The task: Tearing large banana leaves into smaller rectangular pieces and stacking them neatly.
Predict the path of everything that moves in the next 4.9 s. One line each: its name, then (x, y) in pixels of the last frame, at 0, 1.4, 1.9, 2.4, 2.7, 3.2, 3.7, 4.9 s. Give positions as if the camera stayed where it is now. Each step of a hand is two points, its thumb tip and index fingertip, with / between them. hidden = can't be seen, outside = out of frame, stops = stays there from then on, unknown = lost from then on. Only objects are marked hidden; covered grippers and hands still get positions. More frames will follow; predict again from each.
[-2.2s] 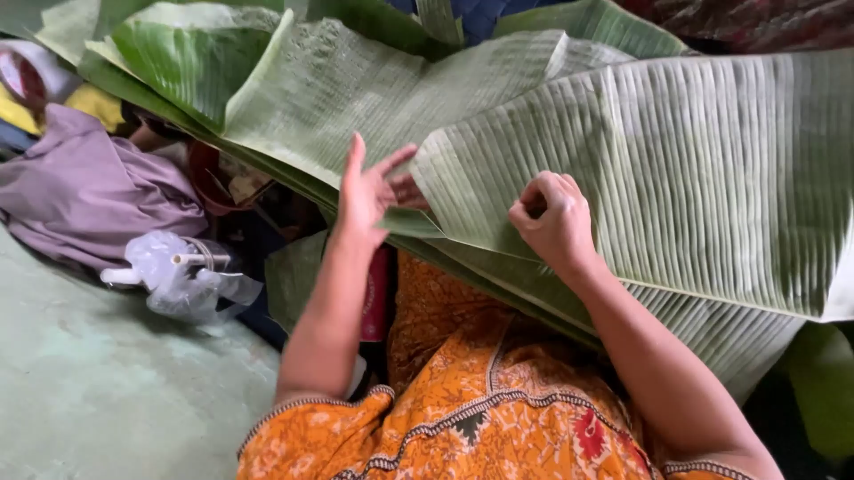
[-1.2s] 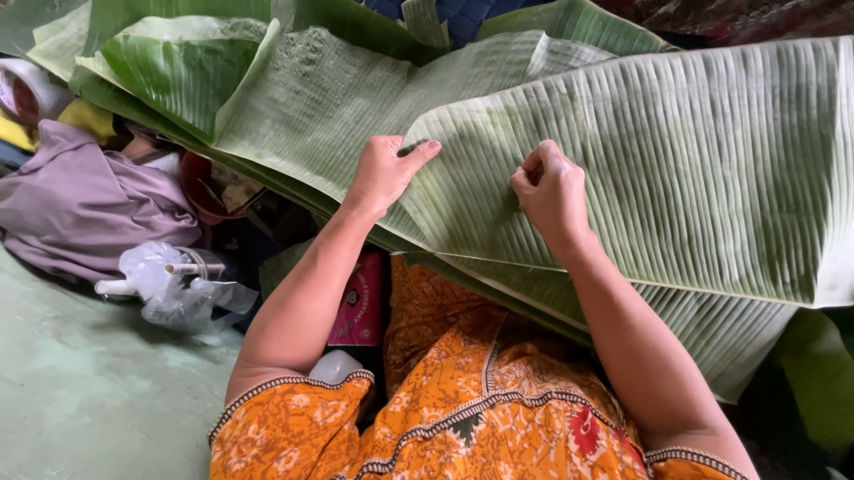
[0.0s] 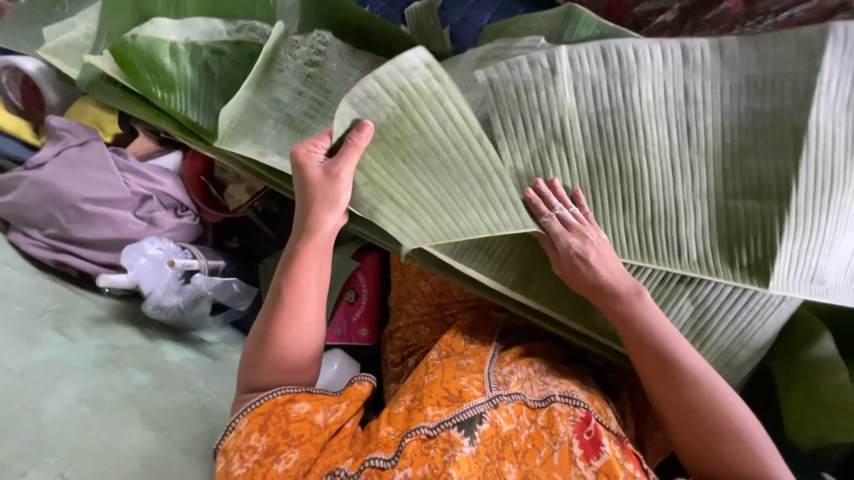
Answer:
pale banana leaf, torn into pieces: (654, 167) (652, 177) (647, 162) (621, 177) (598, 173) (601, 169) (633, 163) (600, 200)
left hand: (373, 120)/(365, 159) (298, 191)/(271, 175) (503, 168)/(501, 156) (424, 194)/(405, 198) (431, 212)/(414, 212) (398, 203)/(383, 194) (342, 163)/(340, 172) (445, 197)/(420, 210)
right hand: (536, 229)/(528, 189) (558, 219)/(539, 228) outside (514, 211)/(526, 211) (518, 208)/(531, 207) (523, 204)/(517, 210) (531, 280)/(507, 250) (523, 231)/(534, 229)

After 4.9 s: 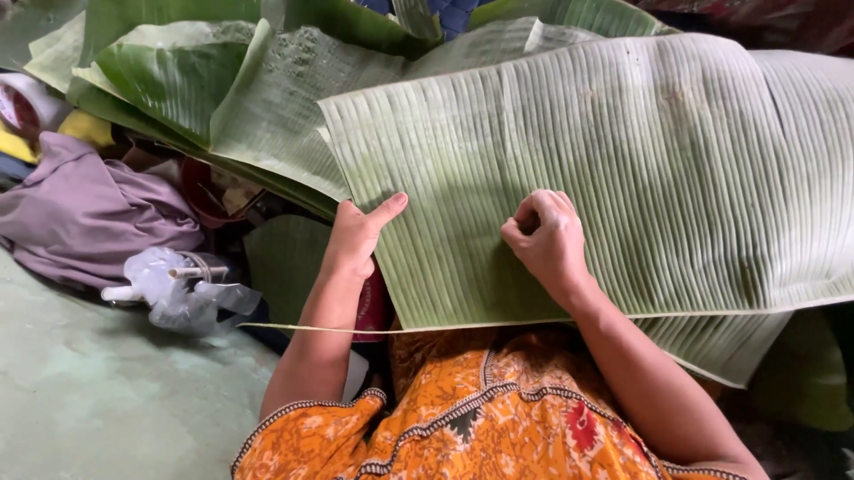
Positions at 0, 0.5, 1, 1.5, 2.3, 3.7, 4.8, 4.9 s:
pale banana leaf, torn into pieces: (587, 187) (589, 182) (612, 173) (599, 189) (580, 197) (593, 213) (547, 190) (533, 202)
left hand: (428, 195)/(404, 209) (411, 181)/(372, 199) (337, 152)/(314, 153) (386, 170)/(380, 201) (448, 202)/(432, 214) (523, 165)/(461, 181) (476, 167)/(457, 186) (477, 166)/(458, 202)
right hand: (513, 222)/(523, 220) (518, 226)/(518, 214) (509, 309)/(491, 277) (457, 325)/(437, 287) (531, 235)/(544, 234) (492, 345)/(489, 295) (596, 200)/(590, 155) (586, 225)/(581, 185)

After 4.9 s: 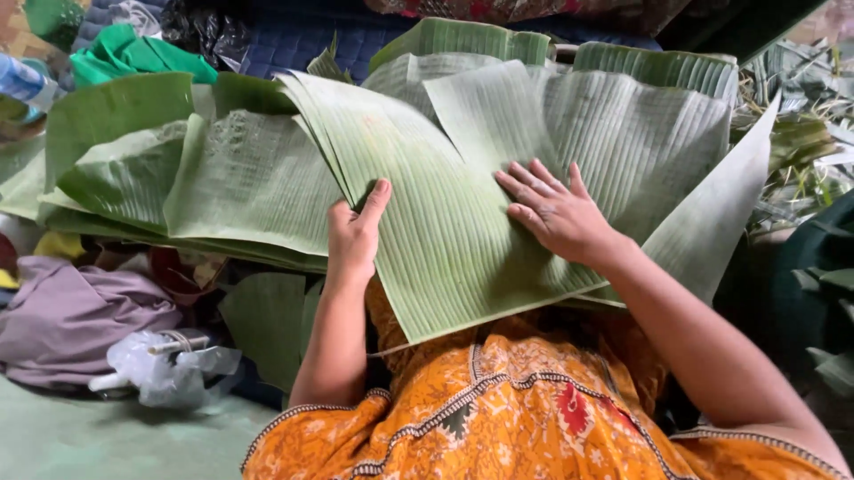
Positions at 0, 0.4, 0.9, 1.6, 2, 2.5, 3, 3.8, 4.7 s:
pale banana leaf, torn into pieces: (454, 200) (421, 204) (396, 195) (465, 181) (454, 193) (391, 154) (588, 194) (591, 208) (509, 173)
left hand: (388, 181)/(382, 218) (352, 198)/(344, 247) (300, 186)/(299, 203) (377, 165)/(357, 196) (443, 169)/(412, 184) (318, 137)/(304, 155) (503, 138)/(457, 166) (503, 181)/(487, 194) (438, 148)/(408, 164)
right hand: (509, 208)/(498, 174) (469, 181)/(454, 142) (478, 311)/(472, 225) (528, 297)/(509, 260) (523, 291)/(525, 256) (584, 301)/(576, 267) (489, 310)/(462, 276) (569, 252)/(583, 252) (571, 148)/(583, 105)

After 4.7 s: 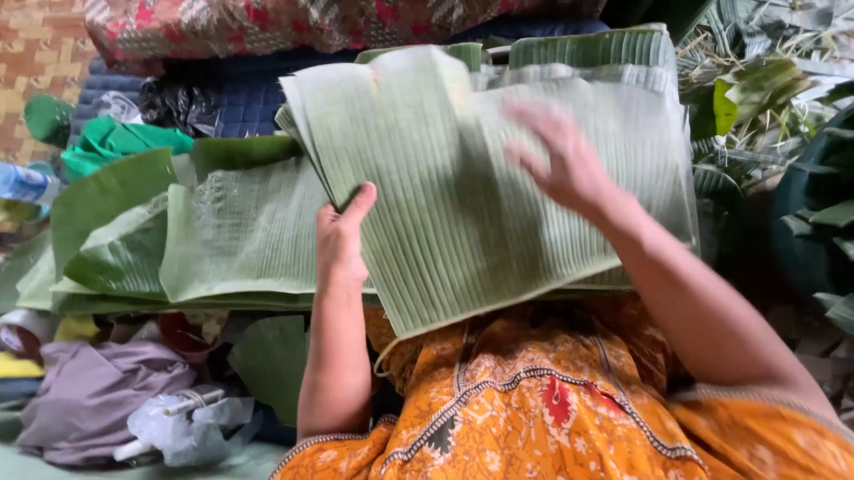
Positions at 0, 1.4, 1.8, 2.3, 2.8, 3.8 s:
pale banana leaf, torn into pieces: (454, 187) (524, 222) (525, 219) (442, 192) (413, 189) (370, 147)
left hand: (378, 178)/(360, 196) (476, 192)/(433, 196) (474, 200)/(462, 212) (400, 170)/(380, 185) (369, 163)/(348, 180) (349, 142)/(344, 159)
right hand: (506, 152)/(507, 109) (513, 282)/(507, 271) (554, 225)/(563, 221) (538, 295)/(541, 237) (559, 292)/(546, 273) (510, 234)/(537, 184)

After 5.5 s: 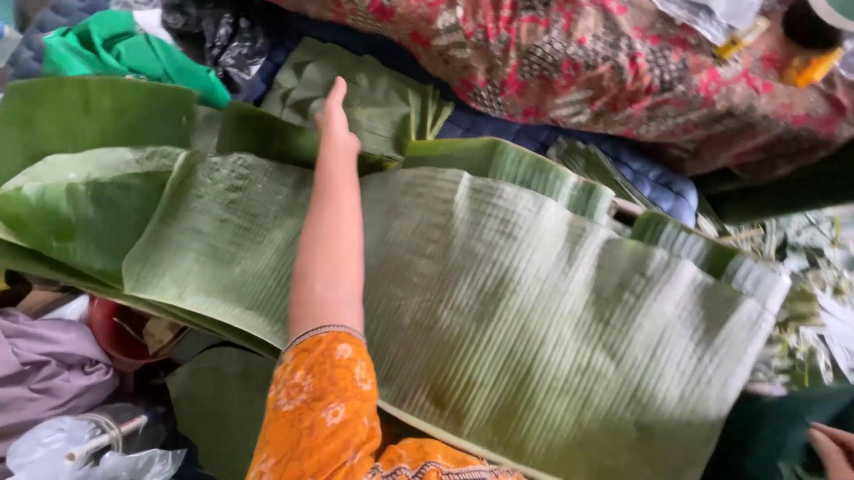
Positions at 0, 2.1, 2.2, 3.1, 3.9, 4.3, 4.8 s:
pale banana leaf, torn into pieces: (354, 104) (388, 105) stops
glossy banana leaf with pale underside: (467, 287) hidden hidden (590, 290) (588, 298) (574, 298) (615, 302)
left hand: (336, 79)/(331, 104) (691, 428)/(713, 421) (689, 415)/(710, 409) (388, 255)/(393, 255) (456, 277)/(439, 273) (414, 274)/(403, 259) (299, 205)/(306, 198)

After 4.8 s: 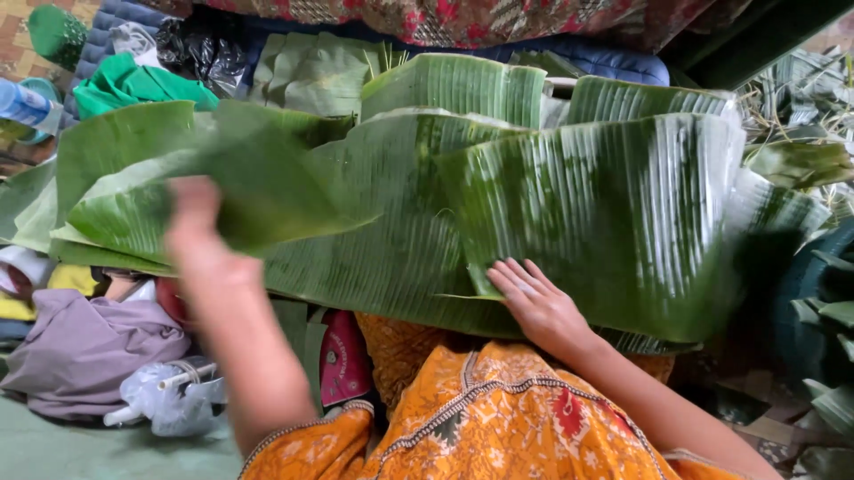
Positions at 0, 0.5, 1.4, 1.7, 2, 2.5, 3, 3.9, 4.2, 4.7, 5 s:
glossy banana leaf with pale underside: (594, 220) (578, 226) (581, 235) (611, 214) (641, 210) (589, 215) (579, 222) (658, 218) (603, 214) (581, 218) (564, 220)
left hand: (221, 191)/(229, 184) (435, 177)/(445, 190) (452, 223)/(434, 225) (402, 190)/(385, 192) (361, 172)/(346, 167) (504, 214)/(467, 226) (481, 224)/(444, 230) (269, 154)/(267, 166) (449, 198)/(431, 217) (484, 222)/(461, 226) (472, 227)/(452, 229)
right hand: (499, 301)/(489, 271) (453, 315)/(445, 281) (543, 265)/(543, 251) (537, 292)/(534, 259) (581, 302)/(578, 266) (466, 325)/(464, 284) (562, 274)/(580, 277) (603, 303)/(590, 267) (576, 316)/(540, 277) (498, 329)/(502, 286) (563, 283)/(580, 284)

